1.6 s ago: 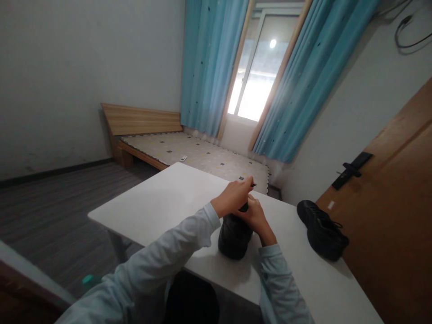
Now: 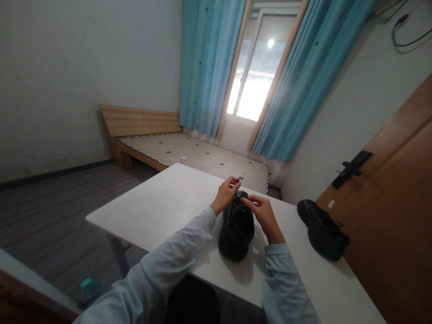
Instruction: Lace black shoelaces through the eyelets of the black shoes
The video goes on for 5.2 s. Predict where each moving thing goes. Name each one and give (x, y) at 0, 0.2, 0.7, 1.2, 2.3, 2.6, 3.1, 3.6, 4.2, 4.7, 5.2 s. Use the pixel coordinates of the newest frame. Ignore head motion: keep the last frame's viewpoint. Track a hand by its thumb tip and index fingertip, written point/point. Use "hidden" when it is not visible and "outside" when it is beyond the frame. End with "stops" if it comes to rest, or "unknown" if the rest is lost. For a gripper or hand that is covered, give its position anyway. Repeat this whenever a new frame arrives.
black shoelace: (239, 197) (239, 198) (242, 198) (244, 196) (248, 196) (249, 197) (249, 196) (249, 196) (249, 197) (248, 197) (245, 199)
left hand: (240, 183)/(238, 183) (238, 185)/(230, 181) (243, 186)/(236, 192) (244, 188)/(243, 188) (250, 198)/(247, 196) (250, 204)/(248, 197) (248, 204)/(246, 201) (247, 203)/(245, 198) (249, 202)/(246, 201) (246, 191)/(240, 196) (243, 182)/(239, 187)
right hand: (242, 199)/(242, 202) (245, 198)/(244, 198) (248, 197)/(248, 197) (248, 196)/(246, 193) (248, 196)/(248, 195) (248, 196)/(249, 195) (248, 195)/(250, 194) (251, 193)/(253, 195) (253, 193)/(255, 197) (253, 194)/(254, 198) (259, 193)/(258, 196)

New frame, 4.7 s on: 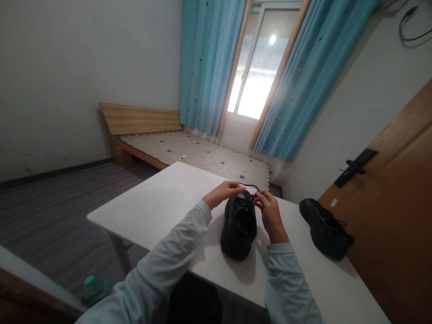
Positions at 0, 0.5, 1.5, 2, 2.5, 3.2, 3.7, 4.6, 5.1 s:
black shoelace: (250, 195) (247, 197) (245, 203) (245, 206) (247, 207) (250, 205) (248, 207) (250, 210) (248, 205)
left hand: (248, 189)/(242, 194) (245, 179)/(240, 185) (243, 176)/(237, 181) (242, 178)/(235, 183) (241, 183)/(232, 186) (249, 204)/(246, 201) (244, 206)/(242, 202) (240, 205)/(241, 201) (238, 203)/(242, 202)
right hand: (255, 192)/(256, 197) (261, 191)/(260, 194) (268, 191)/(266, 197) (269, 196)/(266, 199) (266, 198)/(263, 201) (261, 195)/(264, 191) (255, 197)/(257, 197) (257, 211)/(258, 221) (252, 207)/(244, 203)

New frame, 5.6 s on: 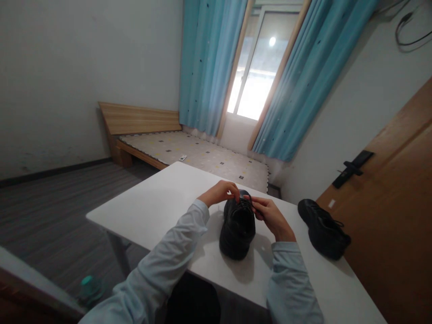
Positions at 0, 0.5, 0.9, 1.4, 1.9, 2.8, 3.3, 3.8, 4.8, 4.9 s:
left hand: (238, 198)/(239, 202) (236, 196)/(242, 199) (240, 197)/(243, 197) (245, 202)/(245, 200) (246, 204)/(245, 204) (243, 203)/(244, 202) (239, 203)/(238, 205) (243, 204)/(236, 207) (240, 207)/(232, 208) (239, 207)/(231, 208)
right hand: (250, 202)/(244, 198) (248, 202)/(243, 200) (248, 202)/(243, 200) (247, 204)/(242, 201) (247, 205)/(244, 202) (249, 204)/(252, 206) (255, 208)/(257, 211) (253, 209)/(257, 213) (254, 212)/(261, 221) (254, 213)/(261, 221)

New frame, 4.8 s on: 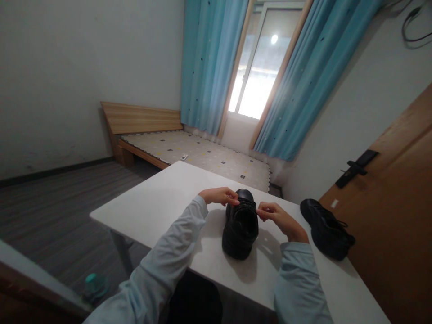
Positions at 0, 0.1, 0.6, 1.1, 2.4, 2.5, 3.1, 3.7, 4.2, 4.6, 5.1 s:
black shoe: (240, 225) (240, 225) (240, 225) (240, 225) (240, 218) (241, 218) (278, 210) (293, 212) stops
black shoelace: (247, 205) (247, 205) (247, 207) (247, 205) (292, 198) stops
left hand: (242, 205)/(233, 207) (241, 206)/(233, 207) (240, 207)/(231, 207) (243, 202)/(235, 205) (233, 195)/(230, 195) (232, 193)/(230, 193) (230, 192)/(229, 192) (230, 192)/(229, 192) (229, 195)/(228, 195) (230, 196)/(229, 196) (233, 196)/(232, 196)
right hand: (256, 211)/(263, 219) (256, 212)/(263, 220) (257, 214)/(263, 221) (256, 211)/(262, 219) (231, 228)/(229, 224) (233, 227)/(231, 224) (278, 204)/(274, 199) (294, 211)/(292, 204) (290, 215)/(290, 208) (259, 216)/(256, 210) (235, 214)/(232, 216)

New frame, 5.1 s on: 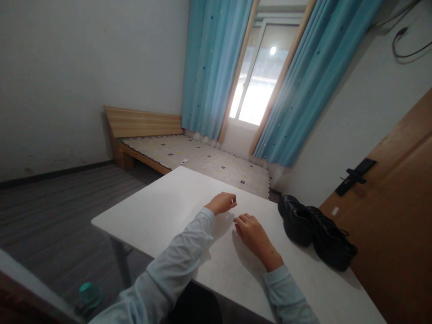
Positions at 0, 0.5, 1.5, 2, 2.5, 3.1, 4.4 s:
black shoe: (296, 221) (295, 220) (293, 221) (270, 216) (243, 221) (241, 232) (238, 234)
black shoelace: (295, 208) (295, 208) (295, 208) (295, 208) (295, 208) (295, 208) (247, 214)
left hand: (236, 204)/(235, 205) (235, 207)/(235, 206) (235, 206)/(234, 206) (234, 202)/(233, 202) (233, 195)/(231, 195) (247, 203)/(249, 203) (244, 195)/(247, 204)
right hand: (238, 224)/(235, 225) (288, 210)/(290, 204) (294, 220)/(296, 216) (273, 213)/(273, 210) (238, 225)/(238, 222) (242, 237)/(236, 234) (254, 209)/(255, 216)

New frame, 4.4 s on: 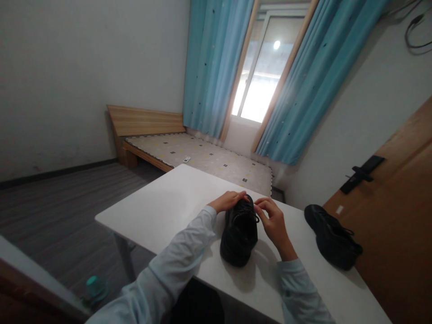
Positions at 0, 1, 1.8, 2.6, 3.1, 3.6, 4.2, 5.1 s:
left hand: (246, 192)/(250, 202) (251, 199)/(252, 203) (244, 197)/(240, 199) (249, 214)/(247, 211) (245, 213)/(246, 210) stops
right hand: (256, 206)/(257, 213) (270, 202)/(271, 207) (251, 216)/(249, 214) (251, 215)/(249, 214) (250, 215)/(248, 213) (250, 214)/(249, 212) (250, 214)/(249, 210) (253, 211)/(255, 206)

